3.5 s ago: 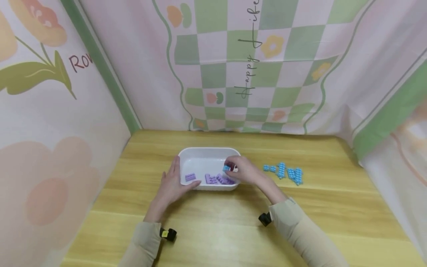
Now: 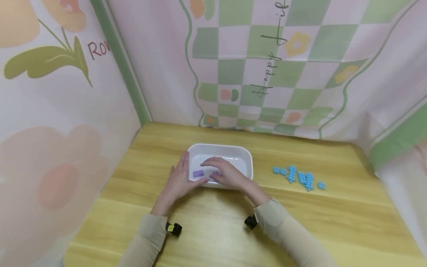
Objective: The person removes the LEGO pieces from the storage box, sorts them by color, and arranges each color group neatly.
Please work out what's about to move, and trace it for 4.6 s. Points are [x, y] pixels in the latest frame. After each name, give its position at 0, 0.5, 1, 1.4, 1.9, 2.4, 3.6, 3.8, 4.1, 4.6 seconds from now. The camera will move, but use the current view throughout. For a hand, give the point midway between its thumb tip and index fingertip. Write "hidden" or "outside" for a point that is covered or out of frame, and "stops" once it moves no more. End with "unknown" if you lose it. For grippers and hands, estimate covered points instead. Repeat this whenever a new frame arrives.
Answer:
purple LEGO brick: [198, 174] [198, 174] [197, 176] [195, 175] [202, 170] [221, 167] [277, 186] stops
right hand: [215, 170] [208, 177] [208, 178] [204, 177] [210, 169] [229, 168] [284, 185] [284, 185] [277, 175] [231, 174]

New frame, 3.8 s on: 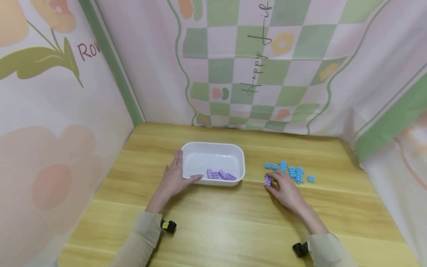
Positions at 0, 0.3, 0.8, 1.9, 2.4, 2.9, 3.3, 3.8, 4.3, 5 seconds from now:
purple LEGO brick: [209, 174] [209, 174] [209, 174] [209, 165] [210, 162] [211, 158] [224, 157] [263, 165] [277, 182] [275, 184]
right hand: [275, 180] [267, 170] [223, 171] [215, 166] [216, 161] [216, 160] [229, 159] [267, 166] [282, 182] [280, 184]

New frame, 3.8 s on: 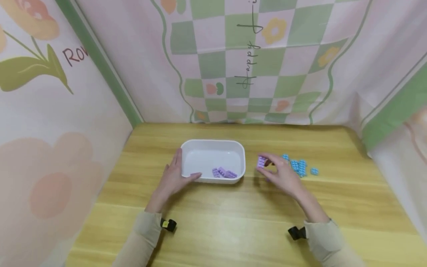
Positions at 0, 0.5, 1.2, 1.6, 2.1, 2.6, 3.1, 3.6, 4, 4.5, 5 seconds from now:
purple LEGO brick: [262, 162] [278, 177] stops
purple LEGO brick: [216, 173] [216, 173] [216, 173] [216, 173] [216, 173] [216, 170] [216, 164] [234, 167] [265, 173] [283, 179] [281, 181]
right hand: [266, 162] [283, 177] [281, 180] [276, 172] [235, 166] [224, 172] [224, 165] [243, 167] [272, 173] [291, 178] [285, 177]

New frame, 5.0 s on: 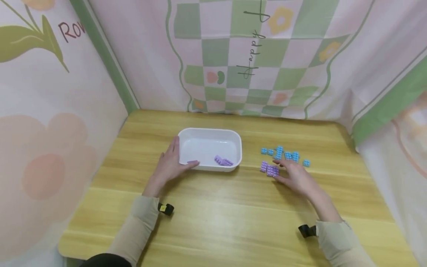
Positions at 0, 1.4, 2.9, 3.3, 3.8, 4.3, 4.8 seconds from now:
purple LEGO brick: [219, 159] [219, 154] [284, 173] stops
right hand: [281, 168] [226, 155] [294, 174] [294, 176] [292, 166] [253, 155] [233, 161]

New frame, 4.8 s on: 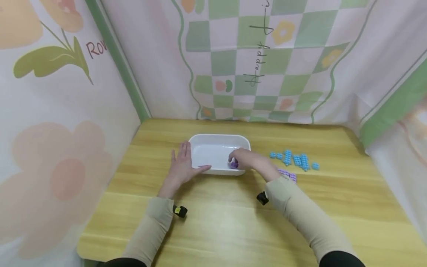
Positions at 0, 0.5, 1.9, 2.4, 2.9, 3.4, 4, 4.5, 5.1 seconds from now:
purple LEGO brick: [234, 164] [231, 155] [298, 169] [310, 180] [305, 180] [303, 184] stops
right hand: [242, 164] [234, 157] [302, 169] [315, 178] [310, 178] [305, 167] [234, 158] [212, 164] [212, 170]

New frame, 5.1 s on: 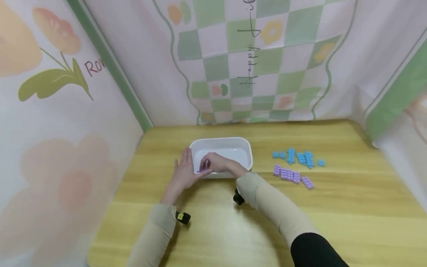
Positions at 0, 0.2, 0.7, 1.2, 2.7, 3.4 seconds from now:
purple LEGO brick: [201, 171] [204, 167] [214, 162] [220, 157] [223, 161] hidden
right hand: [212, 172] [213, 168] [222, 167] [227, 159] [231, 164] unknown

